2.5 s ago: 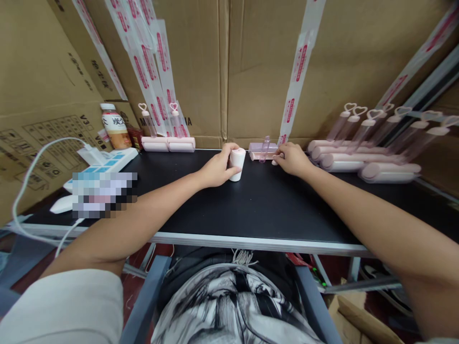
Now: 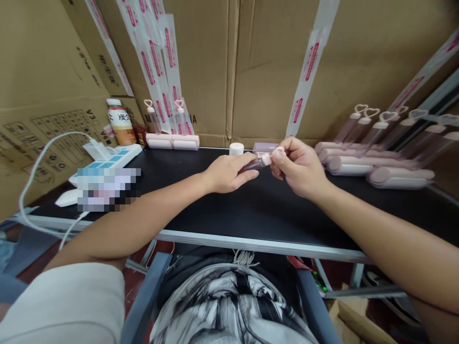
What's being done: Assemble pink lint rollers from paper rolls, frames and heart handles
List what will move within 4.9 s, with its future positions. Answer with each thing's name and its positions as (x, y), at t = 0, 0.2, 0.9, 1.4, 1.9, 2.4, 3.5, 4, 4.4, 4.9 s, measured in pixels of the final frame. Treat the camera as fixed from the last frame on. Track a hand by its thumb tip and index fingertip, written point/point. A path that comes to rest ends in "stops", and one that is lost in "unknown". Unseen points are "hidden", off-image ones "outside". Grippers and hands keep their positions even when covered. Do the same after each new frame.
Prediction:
translucent pink handle tube: (252, 164) (251, 164) (248, 171) (249, 178) (247, 184) (247, 183) (233, 188) stops
pink heart-shaped handle cap: (271, 157) (272, 159) (266, 168) (264, 178) (259, 183) stops
pink roller frame: (269, 156) (269, 156) (269, 156) (269, 156) (269, 156) (269, 156) (270, 160) (267, 166) (271, 166) (271, 162)
left hand: (257, 174)/(255, 164) (255, 173)/(255, 164) (253, 180)/(251, 172) (252, 186)/(249, 178) (250, 192)/(244, 185) (251, 190)/(245, 183) (236, 156)/(229, 135) (237, 164)/(234, 143) (237, 168)/(237, 136) (239, 151)/(229, 130)
right hand: (275, 151)/(280, 157) (269, 159)/(278, 163) (263, 171)/(264, 180) (259, 184)/(264, 191) (254, 191)/(265, 195) (252, 189)/(265, 192) (282, 163)/(282, 160) (281, 161)/(276, 156) (280, 157)/(279, 156) (288, 145)/(282, 149)

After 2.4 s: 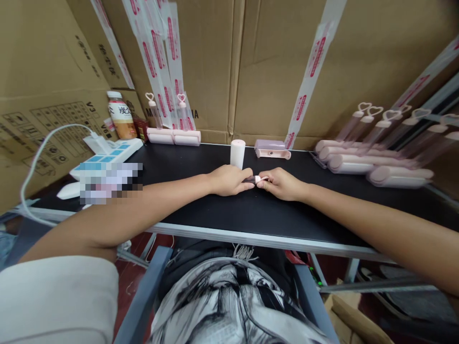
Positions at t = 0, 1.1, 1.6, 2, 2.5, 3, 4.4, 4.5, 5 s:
white paper roll: (237, 154) (237, 154) (237, 154) (238, 149) (235, 143) (253, 156) (267, 176) stops
translucent pink handle tube: (249, 180) (235, 183) stops
pink roller frame: (273, 153) (272, 157) (268, 163) (272, 163) (273, 158) (275, 172) (281, 183) stops
left hand: (252, 186)/(246, 180) (238, 152)/(231, 131) (238, 160)/(236, 139) (238, 164)/(239, 133) (242, 147)/(232, 126) (260, 168)/(253, 134) (268, 193)/(270, 155) (268, 193)/(270, 153) (270, 196)/(272, 150)
right hand: (254, 185)/(265, 189) (283, 160)/(283, 158) (282, 158)/(278, 154) (282, 154)/(281, 154) (291, 142)/(284, 146) (285, 144)/(277, 157) (287, 149)/(273, 159) stops

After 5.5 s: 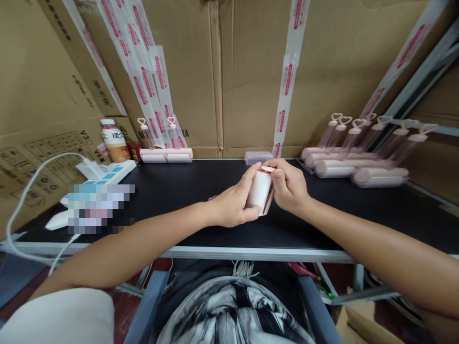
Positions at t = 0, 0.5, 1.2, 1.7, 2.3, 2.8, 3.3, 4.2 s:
white paper roll: (259, 191) (260, 191) (261, 192) (220, 162) (206, 161) (210, 163) (212, 166) (216, 169)
translucent pink handle tube: (227, 198) (227, 198) (227, 198) (227, 198) (237, 180) (240, 176) (240, 180) (241, 182)
pink roller frame: (270, 196) (269, 196) (269, 197) (231, 164) (216, 165) (220, 168) (222, 170) (225, 174)
left hand: (260, 214)/(260, 164) (257, 213)/(261, 163) (258, 215)/(263, 164) (224, 165)/(223, 142) (219, 158)/(217, 148) (223, 162)/(221, 150) (227, 173)/(222, 151) (224, 169)/(223, 155)
right hand: (275, 171)/(262, 172) (277, 174)/(262, 173) (276, 170)/(261, 172) (256, 177)/(252, 175) (254, 185)/(242, 178) (254, 184)/(244, 174) (251, 188)/(243, 176) (251, 189)/(244, 177)

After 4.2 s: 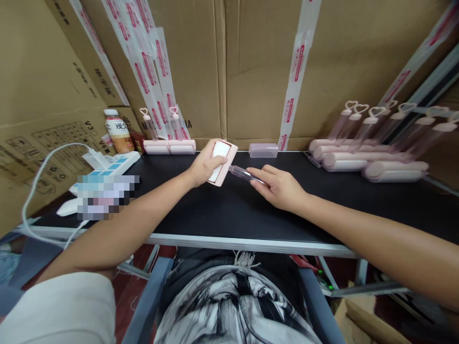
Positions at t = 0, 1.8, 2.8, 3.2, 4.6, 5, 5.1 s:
white paper roll: (218, 161) (240, 145) (237, 154) (236, 156) (362, 173) (357, 175) (357, 175)
translucent pink handle tube: (243, 174) (262, 163) (253, 171) (250, 169) (381, 142) (379, 145) (379, 145)
pink heart-shaped handle cap: hidden hidden hidden hidden (411, 116) (402, 120) (402, 120)
pink roller frame: (227, 165) (249, 153) (244, 162) (241, 162) (362, 164) (357, 166) (357, 166)
translucent purple roller cover: (263, 150) hidden (229, 150) (233, 153) (361, 177) (357, 178) (357, 178)
left hand: (227, 160)/(226, 145) (237, 149)/(230, 142) (229, 166)/(228, 150) (230, 160)/(231, 155) (237, 178)/(237, 176) (235, 178)/(236, 175) (221, 156)/(220, 159)
right hand: (254, 181)/(247, 169) (257, 173)/(256, 169) (254, 178)/(254, 175) (255, 177)/(255, 169) (378, 128)/(382, 123) unknown

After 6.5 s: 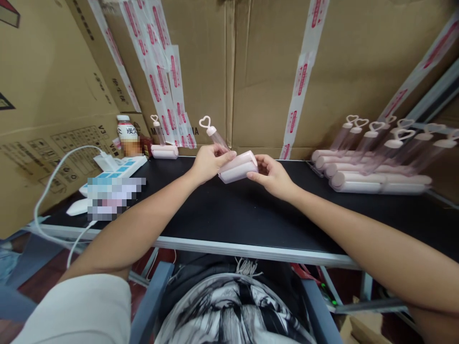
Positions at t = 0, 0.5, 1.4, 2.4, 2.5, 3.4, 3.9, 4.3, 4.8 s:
white paper roll: (239, 170) (226, 154) (241, 164) (249, 186) (249, 186) (252, 189) (254, 179) (262, 167) (259, 171)
translucent pink handle with heart top: (219, 141) (196, 128) (211, 139) hidden hidden hidden hidden hidden (200, 178)
pink roller frame: (237, 161) (221, 145) (236, 154) (249, 180) (249, 180) (244, 182) (241, 183) (232, 173) (226, 168)
translucent purple roller cover: (240, 174) (254, 163) (260, 173) (273, 173) stops
round pink end cap: hidden hidden hidden hidden hidden hidden (254, 174) (267, 151) (264, 156)
left hand: (238, 152)/(230, 157) (220, 135)/(214, 145) (233, 142)/(228, 155) (260, 185)/(251, 180) (257, 184)/(249, 182) (248, 180)/(237, 183) (256, 172)/(234, 177) (245, 175)/(232, 180) (244, 186)/(238, 182)
right hand: (246, 175)/(249, 162) (256, 165)/(264, 152) (252, 179)/(252, 153) (241, 193)/(246, 180) (239, 194)/(244, 182) (235, 199)/(237, 186) (245, 195)/(244, 177) (261, 164)/(256, 162) (254, 164)/(257, 163)

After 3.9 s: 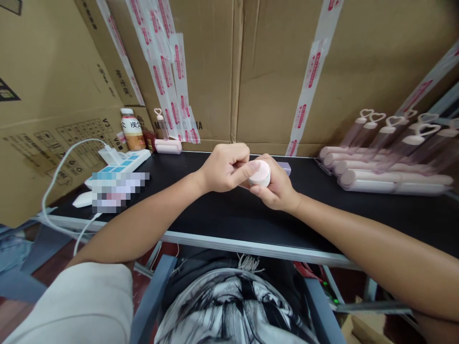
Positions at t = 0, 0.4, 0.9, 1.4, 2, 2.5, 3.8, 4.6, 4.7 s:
white paper roll: (260, 175) (268, 163) (264, 167) (269, 160) (274, 154) (266, 170) (264, 156) stops
pink roller frame: (246, 178) (236, 169) (230, 163) hidden hidden (230, 184) stops
round pink end cap: hidden hidden hidden (256, 170) (246, 166) (248, 185) stops
round pink end cap: (260, 169) (273, 146) (270, 151) (285, 150) (290, 143) (275, 157) (284, 151) (285, 152) (282, 154)
left hand: (262, 167)/(238, 172) (250, 171)/(236, 176) (248, 182)/(242, 179) (258, 177)/(257, 160) (247, 172)/(248, 159) (247, 190)/(247, 185) (251, 178)/(245, 180) (252, 167)/(245, 148) (251, 165)/(244, 150)
right hand: (249, 191)/(248, 173) (267, 159)/(262, 158) (259, 160)/(262, 159) (283, 140)/(271, 152) (281, 145)/(280, 141) (266, 166)/(270, 158) (267, 161)/(281, 146) (274, 155)/(285, 147) (277, 148)/(282, 148)

